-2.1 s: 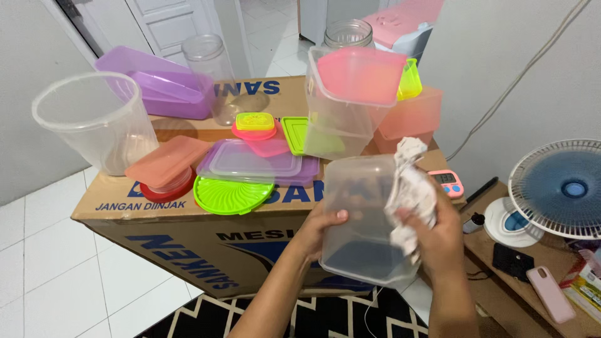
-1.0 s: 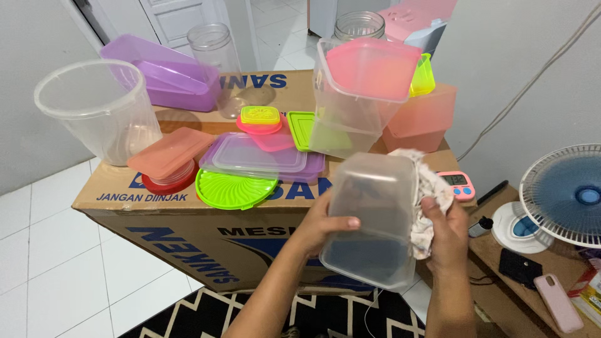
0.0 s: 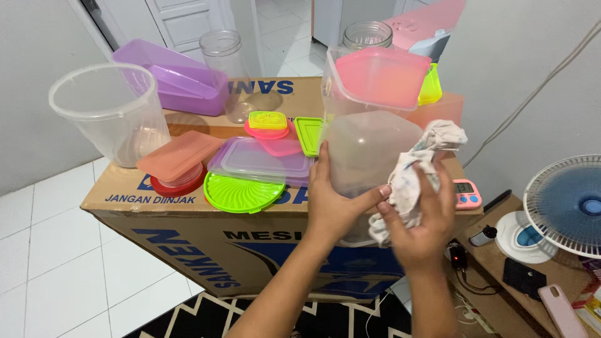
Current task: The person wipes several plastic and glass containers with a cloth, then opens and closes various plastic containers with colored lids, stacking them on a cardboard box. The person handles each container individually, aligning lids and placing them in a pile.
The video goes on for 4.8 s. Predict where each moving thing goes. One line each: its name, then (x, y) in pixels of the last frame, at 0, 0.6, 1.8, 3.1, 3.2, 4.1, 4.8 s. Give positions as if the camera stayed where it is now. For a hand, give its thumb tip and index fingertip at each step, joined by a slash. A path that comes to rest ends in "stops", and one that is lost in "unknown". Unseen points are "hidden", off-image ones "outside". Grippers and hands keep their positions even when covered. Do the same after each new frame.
clear rectangular plastic container: (368, 169) (378, 183) (362, 212) (324, 179) (317, 191) (262, 12) (281, 35)
white patterned cloth: (411, 181) (440, 173) (418, 165) (382, 165) (374, 155) (264, 99) (278, 60)
left hand: (386, 192)/(321, 142) (385, 209)/(328, 142) (340, 222)/(344, 178) (288, 197)/(294, 154) (276, 204)/(292, 158) (186, 21)/(250, 30) (184, 13)/(197, 27)
right hand: (378, 201)/(414, 165) (439, 174)/(440, 156) (421, 155)/(410, 130) (377, 170)/(374, 148) (370, 154)/(369, 135) (262, 91)/(266, 60) (280, 48)/(289, 45)

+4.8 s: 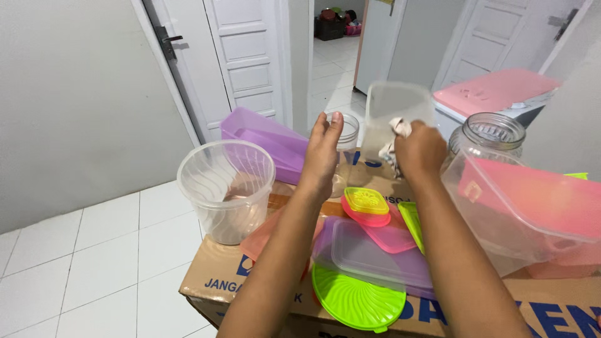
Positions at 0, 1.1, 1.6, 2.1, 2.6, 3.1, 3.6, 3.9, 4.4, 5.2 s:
clear rectangular plastic container: (394, 117) (396, 143) stops
white patterned cloth: (395, 146) (485, 115) (592, 124) (539, 156) (532, 150) outside outside outside outside outside
large ribbed clear jar: (486, 146) (486, 146) (486, 146) (512, 139) (508, 136) outside outside outside outside outside
left hand: (336, 114)/(324, 114) (423, 125)/(414, 114) (493, 124)/(473, 123) (484, 127)/(466, 128) (493, 130)/(468, 126) (525, 158)/(515, 126) (520, 269)/(472, 198) (598, 333)/(561, 269) (499, 285)/(548, 293) (461, 317)/(452, 292)
right hand: (401, 135)/(409, 132) (480, 100)/(494, 81) (578, 124)/(575, 98) (532, 157)/(521, 151) (522, 146)/(514, 139) outside outside outside outside outside

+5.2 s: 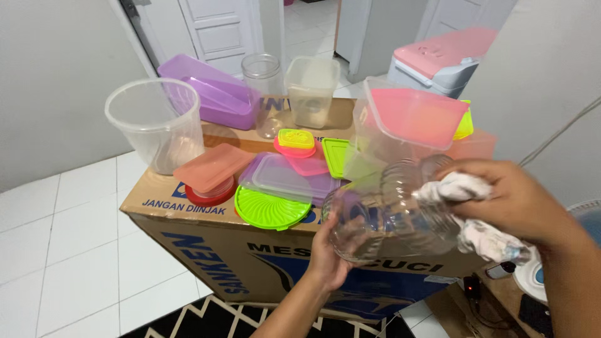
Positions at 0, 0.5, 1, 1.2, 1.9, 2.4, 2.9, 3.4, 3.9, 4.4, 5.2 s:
white patterned cloth: (474, 216) (383, 247) (384, 216) (359, 204) (286, 186) (274, 185) (324, 169) (265, 122) (310, 124) (322, 50) (293, 109)
large ribbed clear jar: (394, 214) (390, 231) (398, 220) (368, 208) (291, 188) (288, 169) (284, 132) (263, 117) (282, 148) stops
left hand: (330, 214)/(341, 204) (329, 211)/(339, 206) (344, 207)/(319, 196) (316, 203)/(296, 185) (254, 164)/(258, 155) (253, 145)/(251, 135) (241, 120)/(240, 121) (238, 119)/(245, 115) (235, 130)/(256, 126) (246, 129)/(248, 125) (236, 131)/(258, 129)
right hand: (450, 214)/(438, 186) (352, 245)/(342, 246) (376, 194)/(366, 181) (365, 196)/(353, 180) (275, 165)/(261, 163) (261, 167)/(258, 164) (301, 137)/(291, 132) (238, 146)/(238, 110) (295, 102)/(294, 92) (274, 100)/(272, 78) (285, 110)/(288, 112)

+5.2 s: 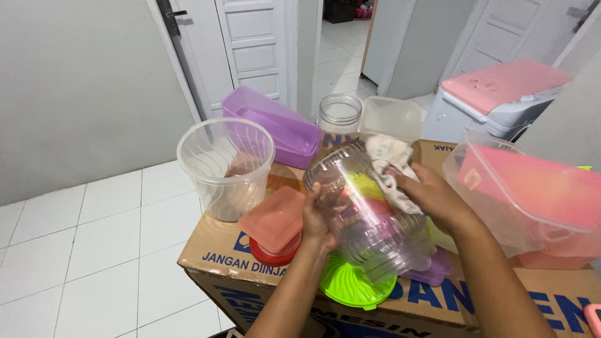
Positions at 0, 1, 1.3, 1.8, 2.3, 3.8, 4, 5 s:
white patterned cloth: (393, 169) (439, 196) (416, 195) (387, 152) (407, 152) (383, 177) (404, 200) (440, 192)
large ribbed clear jar: (368, 208) (373, 199) (368, 192) (369, 214) (367, 207) (343, 182) (350, 192) (371, 173)
left hand: (317, 186)/(334, 180) (307, 167)/(314, 166) (333, 168)/(338, 182) (338, 207)/(332, 187) (327, 204)/(346, 189) (298, 178)/(347, 184) (306, 189)/(327, 177) (326, 180)/(321, 156)
right hand: (389, 173)/(381, 169) (433, 201)/(416, 190) (406, 211)/(404, 191) (384, 172)/(401, 137) (406, 159)/(398, 150) (383, 207)/(398, 156) (392, 217)/(402, 188) (421, 215)/(413, 200)

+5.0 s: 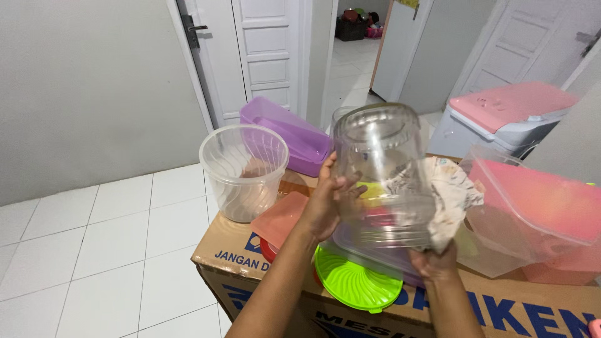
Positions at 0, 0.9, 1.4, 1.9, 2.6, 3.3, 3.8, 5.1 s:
white patterned cloth: (449, 199) (426, 185) (382, 137) (444, 214) (459, 288) (453, 280) stops
large ribbed clear jar: (383, 178) (364, 200) (376, 222) (362, 186) (392, 219) (441, 195) (500, 84) (507, 147)
left hand: (341, 182)/(334, 162) (317, 194)/(345, 189) (321, 197)/(368, 197) (317, 189)/(347, 190) (348, 203)/(388, 210) (428, 216)/(386, 209) (462, 119)/(472, 115) (506, 135)/(491, 140)
right hand: (430, 221)/(422, 207) (417, 203)/(397, 193) (409, 156)/(397, 148) (427, 231)/(425, 225) (451, 322)/(463, 278) (477, 293)/(480, 280) (543, 161)/(548, 145) (525, 156)/(521, 148)

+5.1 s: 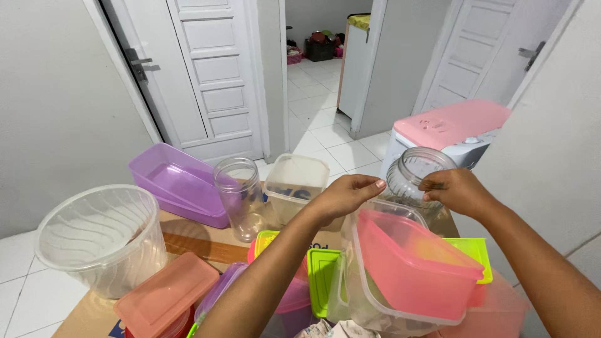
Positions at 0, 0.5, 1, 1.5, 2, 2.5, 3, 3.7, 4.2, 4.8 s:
orange rectangular lid: (167, 295) (167, 295) (167, 295) (167, 295) (167, 295) (167, 295) (174, 289) (249, 287) (181, 297) (181, 297)
small clear round lid: (150, 324) (150, 324) (150, 324) (150, 324) (150, 324) (150, 324) (150, 324) (150, 324) (154, 317) (159, 295)
left hand: (383, 185)/(381, 186) (377, 192)/(377, 190) (354, 221)/(355, 204) (310, 275)/(312, 238) (213, 302)/(222, 269) (135, 298)/(146, 275) outside/(129, 315) (118, 316)/(125, 292) (107, 311)/(116, 284) outside/(94, 293)
right hand: (426, 198)/(423, 189) (420, 205)/(417, 190) (451, 211)/(451, 185) (425, 275)/(428, 234) outside/(283, 322) outside/(187, 313) (188, 273)/(202, 252) (285, 254)/(288, 250) (146, 335)/(141, 292) (128, 334)/(129, 272)

